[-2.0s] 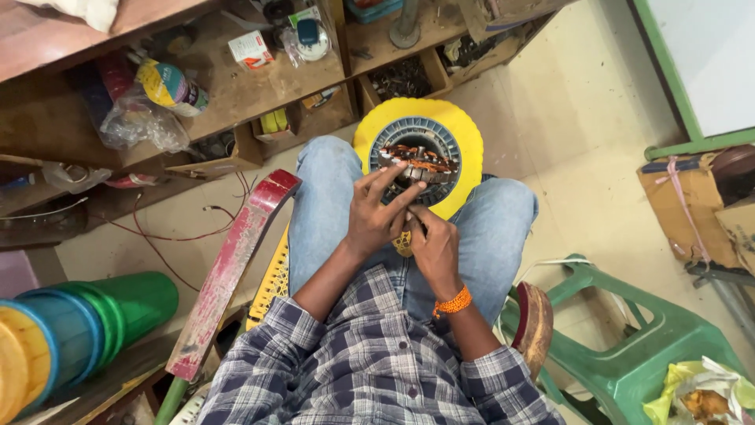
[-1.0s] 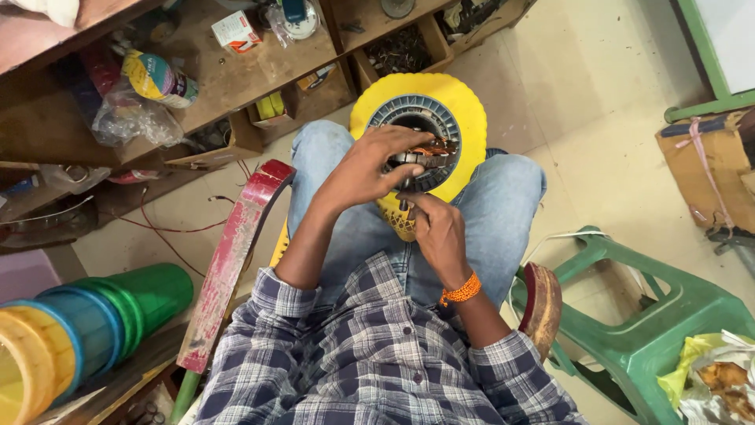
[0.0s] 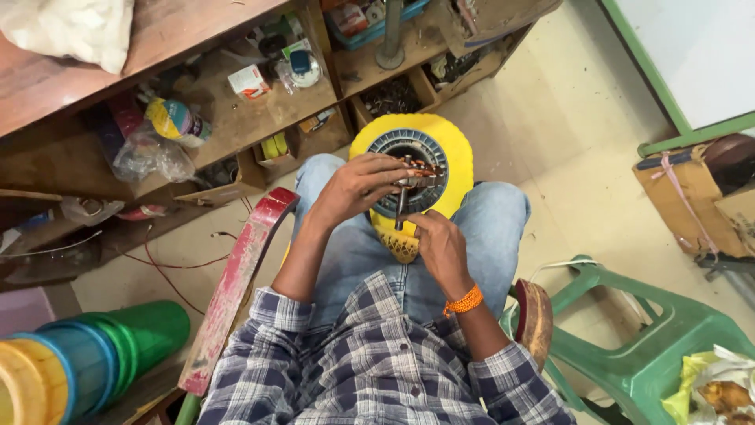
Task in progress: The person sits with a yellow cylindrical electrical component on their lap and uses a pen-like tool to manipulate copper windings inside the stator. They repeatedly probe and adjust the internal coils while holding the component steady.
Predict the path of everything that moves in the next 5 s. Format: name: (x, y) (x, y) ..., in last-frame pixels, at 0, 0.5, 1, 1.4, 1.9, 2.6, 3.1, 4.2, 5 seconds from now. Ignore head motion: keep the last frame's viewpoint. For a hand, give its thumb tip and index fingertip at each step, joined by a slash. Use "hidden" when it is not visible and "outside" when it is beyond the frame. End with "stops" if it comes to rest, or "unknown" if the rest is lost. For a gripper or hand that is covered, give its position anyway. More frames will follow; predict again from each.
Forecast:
copper-wound motor stator with shaft: (412, 176) (415, 175) (417, 170) (419, 169) (431, 165) (434, 161) (438, 164) (424, 172) (417, 177)
left hand: (397, 190)/(410, 168) (401, 212)/(405, 171) (391, 204)/(396, 184) (400, 205)/(417, 189) (423, 204)/(436, 189) (428, 185)/(421, 188) (428, 183)/(421, 189) (417, 189)/(415, 192) (411, 192)/(407, 198)
right hand: (424, 226)/(403, 216) (415, 222)/(413, 209) (422, 198)/(427, 189) (435, 199)/(436, 191) (451, 212)/(443, 198) (440, 150)/(442, 148) (447, 149)/(450, 145) (439, 196)/(442, 189) (428, 201)/(434, 196)

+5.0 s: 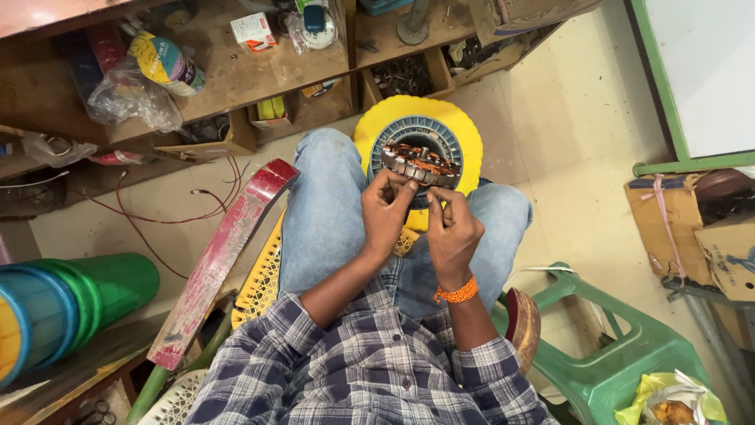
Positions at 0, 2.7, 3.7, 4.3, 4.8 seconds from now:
copper-wound motor stator with shaft: (420, 166) (466, 159) (430, 155) (428, 150) (421, 154)
small dark pen-like tool: (445, 210) hidden (456, 236) hidden hidden
left hand: (414, 183)/(409, 188) outside (418, 202)/(430, 194) (428, 175)/(427, 174) (423, 176)/(415, 177)
right hand: (431, 196)/(438, 191) (470, 162)/(469, 147) (441, 224)/(445, 211) (442, 146)/(446, 144) (440, 139)/(445, 139)

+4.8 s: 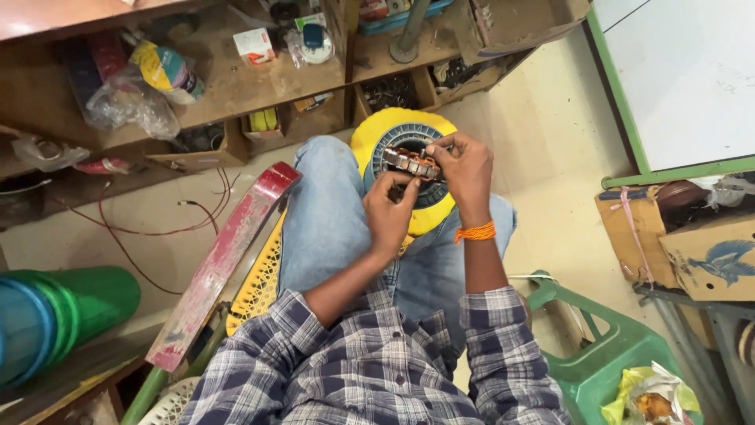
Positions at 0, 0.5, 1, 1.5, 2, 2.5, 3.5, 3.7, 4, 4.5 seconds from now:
small dark pen-like tool: hidden hidden hidden hidden hidden hidden (400, 220) (403, 215) (406, 221) (413, 234)
left hand: (417, 181)/(410, 182) (414, 186)/(431, 152) (413, 187)/(425, 162) (404, 192)/(429, 164) (411, 187)/(423, 167) (407, 182)/(419, 153) (416, 188)/(423, 165) (413, 186)/(423, 162) (401, 179)/(425, 166) (397, 203)/(417, 198)
right hand: (431, 147)/(437, 147) (439, 156)/(446, 155) (431, 188)/(437, 185) (420, 200)/(422, 195) (415, 200)/(419, 195) (410, 197)/(414, 192) (386, 220)/(389, 215) (389, 214)/(394, 212) (393, 221)/(397, 217) (399, 229)/(403, 226)

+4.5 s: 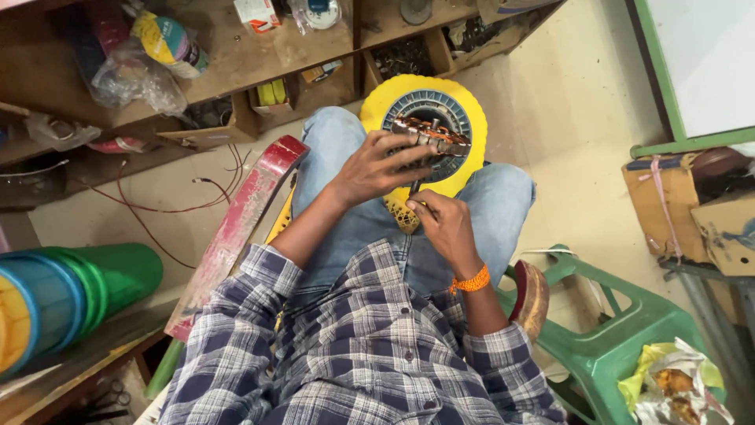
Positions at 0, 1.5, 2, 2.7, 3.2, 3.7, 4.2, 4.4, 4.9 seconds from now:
small dark pen-like tool: (426, 209) (489, 165) (459, 182) (496, 202) (491, 183) (486, 164) (461, 184) (465, 192) (481, 175)
left hand: (409, 177)/(429, 171) (433, 155)/(433, 156) (437, 162)/(437, 162) (433, 170)/(431, 163) (435, 157)/(435, 157) (438, 154)/(437, 155) (435, 170)/(444, 158) (433, 170)/(445, 160) (437, 151)/(435, 153)
right hand: (411, 204)/(415, 201) (468, 159)/(471, 155) (448, 171)/(452, 166) (473, 190)/(477, 184) (455, 111)/(456, 108) (467, 157)/(473, 152) (448, 173)/(452, 171) (449, 184)/(453, 178) (449, 120)/(451, 116)

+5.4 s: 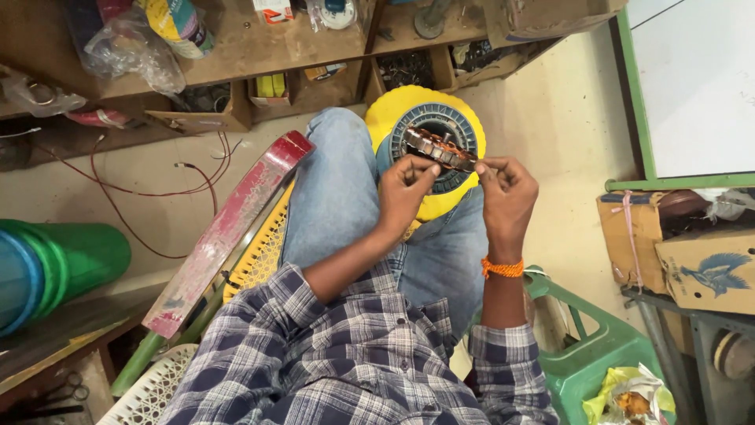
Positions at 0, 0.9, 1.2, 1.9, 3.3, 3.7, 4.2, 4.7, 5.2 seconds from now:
copper-wound motor stator with shaft: (440, 150) (439, 149) (435, 147) (439, 150) (431, 150) (433, 153) (435, 152) (424, 144) (435, 152)
small dark pen-like tool: (495, 176) (489, 202) (484, 197) (473, 185) hidden hidden (460, 211) (472, 193) (484, 176)
left hand: (438, 169)/(436, 168) (436, 173)/(431, 169) (434, 167)/(430, 169) (437, 172)/(435, 171) (430, 165)/(427, 169) (429, 173)/(427, 169) (437, 185)/(435, 179) (432, 163)/(428, 168) (435, 174)/(432, 172)
right hand: (478, 164)/(480, 165) (467, 192)/(474, 186) (462, 137)/(466, 133) (458, 178)/(463, 174) (464, 166)/(468, 164) (448, 181)/(451, 176) (446, 204)/(449, 196) (446, 134)/(449, 132) (471, 172)/(473, 172)

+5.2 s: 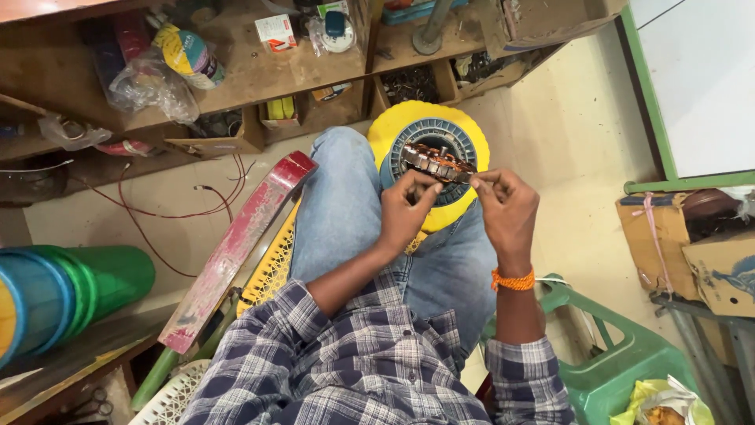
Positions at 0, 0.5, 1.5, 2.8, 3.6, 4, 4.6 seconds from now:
small dark pen-like tool: (487, 185) (470, 213) (491, 184) hidden (474, 213) (482, 201) (495, 183)
right hand: (474, 181)/(476, 181) (455, 206)/(460, 199) (478, 178)/(482, 177) (460, 147)/(463, 144) (458, 203)/(463, 200) (455, 158)/(457, 154) (476, 174)/(480, 174)

